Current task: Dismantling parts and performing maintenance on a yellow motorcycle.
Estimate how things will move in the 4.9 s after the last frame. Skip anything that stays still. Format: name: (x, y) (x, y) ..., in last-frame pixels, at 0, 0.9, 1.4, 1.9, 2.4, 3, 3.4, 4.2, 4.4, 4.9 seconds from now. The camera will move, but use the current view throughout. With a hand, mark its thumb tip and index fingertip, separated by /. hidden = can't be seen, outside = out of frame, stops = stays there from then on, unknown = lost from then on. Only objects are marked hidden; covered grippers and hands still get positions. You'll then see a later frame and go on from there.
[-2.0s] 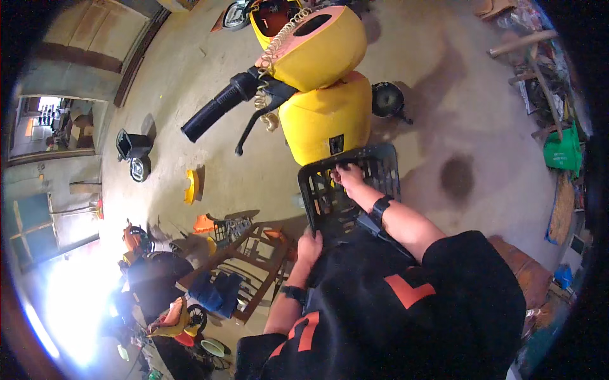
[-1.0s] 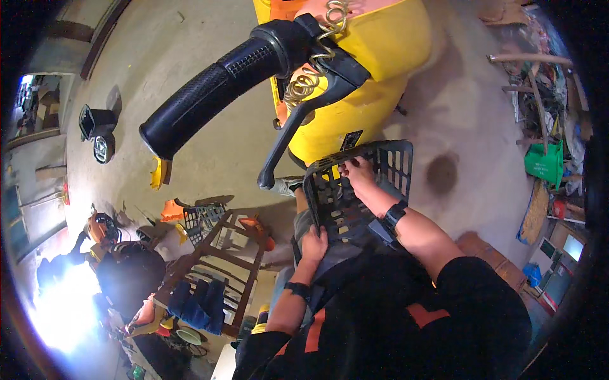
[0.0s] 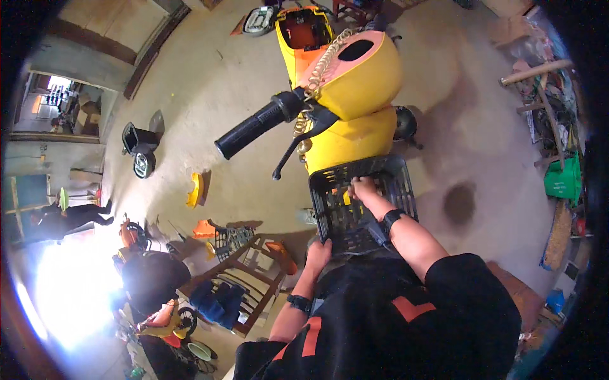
small metal bolt: hidden hidden hidden hidden hidden hidden hidden (359, 191) (363, 183) (360, 178)
left hand: (329, 239)/(325, 246) (330, 239)/(326, 244) (335, 237)/(325, 233) (333, 236)/(323, 232) (332, 235)/(323, 229) (297, 217)/(321, 213) (309, 212)/(339, 209) (314, 204)/(312, 212) (318, 213)/(307, 219) (331, 228)/(328, 229)
right hand: (353, 181)/(350, 183) (347, 180)/(351, 185) (349, 180)/(356, 181) (350, 176)/(353, 182) (364, 187)/(367, 193) (330, 225)/(324, 217) (335, 227)/(336, 220) (353, 195)/(355, 194) (361, 185)/(365, 181) (358, 180)/(362, 177)

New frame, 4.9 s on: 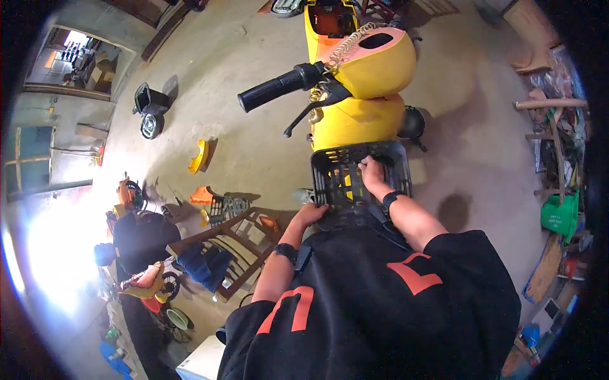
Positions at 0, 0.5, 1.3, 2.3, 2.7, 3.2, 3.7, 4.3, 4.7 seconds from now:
black plastic slotted basket: (360, 185) (363, 186) (360, 194) (363, 198) (362, 194) (357, 188) stops
small metal bolt: (362, 163) (363, 165) (361, 169) (362, 183) (363, 174) (359, 167) stops
left hand: (327, 206)/(324, 207) (328, 205)/(324, 207) (326, 212)/(319, 219) (327, 213)/(324, 215) (326, 214)/(319, 219) (321, 206)/(312, 216) stops
right hand: (360, 165)/(364, 163) (362, 165)/(367, 165) (361, 170)/(362, 169) (364, 180)/(366, 177) (363, 172)/(361, 173) (357, 166)/(363, 168) stops

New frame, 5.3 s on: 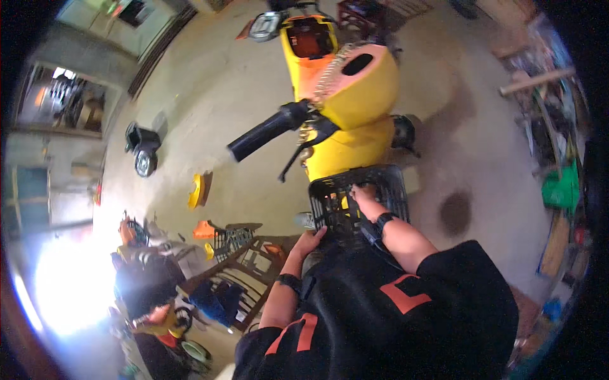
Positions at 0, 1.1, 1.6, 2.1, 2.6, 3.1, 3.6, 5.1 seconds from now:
left hand: (312, 230)/(311, 233) (275, 238)/(295, 228) (276, 237)/(293, 229) (277, 237)/(294, 229) (280, 239)/(293, 234) (282, 239)/(292, 236) (286, 238)/(294, 235) (292, 240)/(298, 239)

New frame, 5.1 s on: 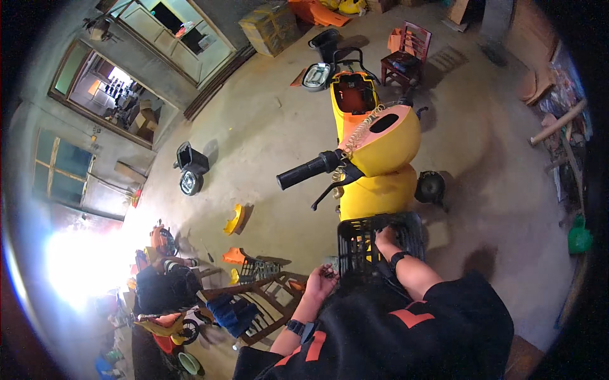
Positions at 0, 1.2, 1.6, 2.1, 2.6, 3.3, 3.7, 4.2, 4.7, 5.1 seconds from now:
handful of small dark bolts: (329, 273) (329, 274) (332, 273) (329, 275) (327, 279) (324, 281) (325, 281) (321, 285) (326, 278) (342, 261)
left hand: (322, 266)/(328, 267) (324, 268)/(330, 267) (326, 267)/(332, 266) (324, 267)/(330, 266) (323, 270)/(328, 270) (320, 273)/(324, 273) (321, 273)/(325, 273) (316, 278)/(321, 278) (318, 269)/(327, 270) (334, 251)/(350, 254)
right hand: (375, 231)/(382, 229) (374, 232)/(383, 231) (377, 230)/(384, 231) (376, 229)/(380, 234) (379, 230)/(380, 229) (378, 232)/(382, 236) (376, 230)/(383, 232) (373, 229)/(373, 239) (377, 241)/(383, 241) (348, 266)/(349, 260)

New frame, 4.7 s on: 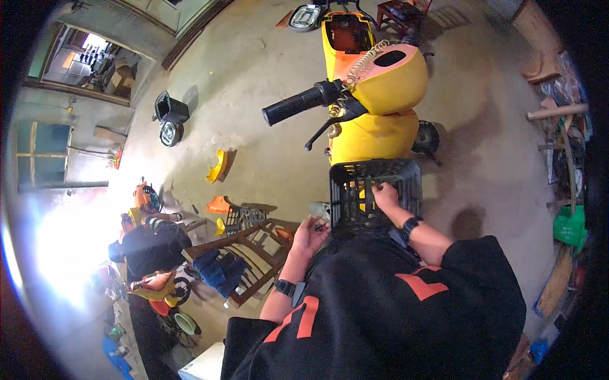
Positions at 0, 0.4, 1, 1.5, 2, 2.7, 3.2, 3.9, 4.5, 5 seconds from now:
handful of small dark bolts: (319, 227) (338, 209) hidden hidden hidden hidden hidden hidden hidden hidden
small metal bolt: hidden hidden hidden (380, 181) (372, 180) stops
left hand: (311, 217)/(320, 218) (329, 197)/(346, 200) (339, 203)/(356, 210) (308, 212)/(311, 218) (291, 256)/(287, 253) (294, 249)/(296, 254) (297, 248)/(294, 249) (298, 249)/(297, 253) (297, 252)/(295, 253) (295, 254)/(292, 256)
right hand: (373, 187)/(379, 188) (345, 215)/(346, 208) (352, 223)/(352, 218) (378, 180)/(378, 186) (370, 179)/(373, 181) (369, 177)/(371, 178) (370, 178)/(378, 181) (369, 181)/(375, 183) (370, 175)/(368, 180) (366, 180)/(371, 183)

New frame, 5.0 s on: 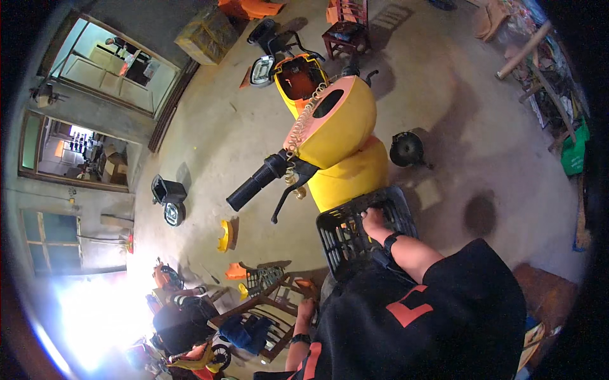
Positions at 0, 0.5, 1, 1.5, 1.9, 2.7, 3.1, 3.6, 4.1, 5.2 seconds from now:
left hand: (314, 301)/(312, 302) (311, 299)/(312, 302) (311, 295)/(312, 297) (315, 294)/(317, 300) (315, 298)/(317, 302) (315, 298)/(316, 302) (314, 295)/(314, 299) (315, 298)/(314, 300) (330, 272)/(315, 281) (342, 258)/(334, 270)
right hand: (361, 213)/(367, 214) (372, 217)/(368, 212) (370, 210)/(367, 213) (378, 206)/(371, 207) (374, 211)/(368, 208) (375, 209)/(368, 211) (366, 209)/(368, 212) (375, 209)/(364, 211) (370, 207)/(368, 209) (368, 208)/(366, 216)

